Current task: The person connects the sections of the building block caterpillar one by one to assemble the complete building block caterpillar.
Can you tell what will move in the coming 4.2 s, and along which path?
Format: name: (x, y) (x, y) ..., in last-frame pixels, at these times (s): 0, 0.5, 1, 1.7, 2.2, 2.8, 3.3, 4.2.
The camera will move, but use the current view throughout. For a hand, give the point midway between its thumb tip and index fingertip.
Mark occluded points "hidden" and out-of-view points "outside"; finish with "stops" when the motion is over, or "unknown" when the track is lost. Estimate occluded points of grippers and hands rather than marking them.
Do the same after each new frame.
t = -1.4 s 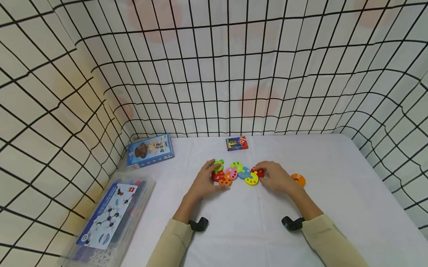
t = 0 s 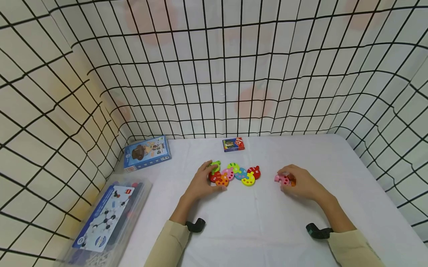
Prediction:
pink caterpillar block section: (282, 179) (282, 180) (279, 176) (264, 167) stops
right hand: (282, 180) (283, 181) (280, 177) (265, 167) (262, 168) (263, 170) (263, 170) (291, 175)

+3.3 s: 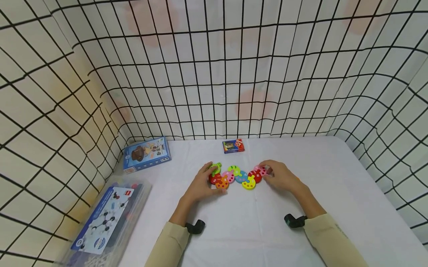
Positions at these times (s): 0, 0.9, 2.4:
orange caterpillar block section: hidden (294, 180) (278, 176)
right hand: (263, 172) (291, 176) (278, 175)

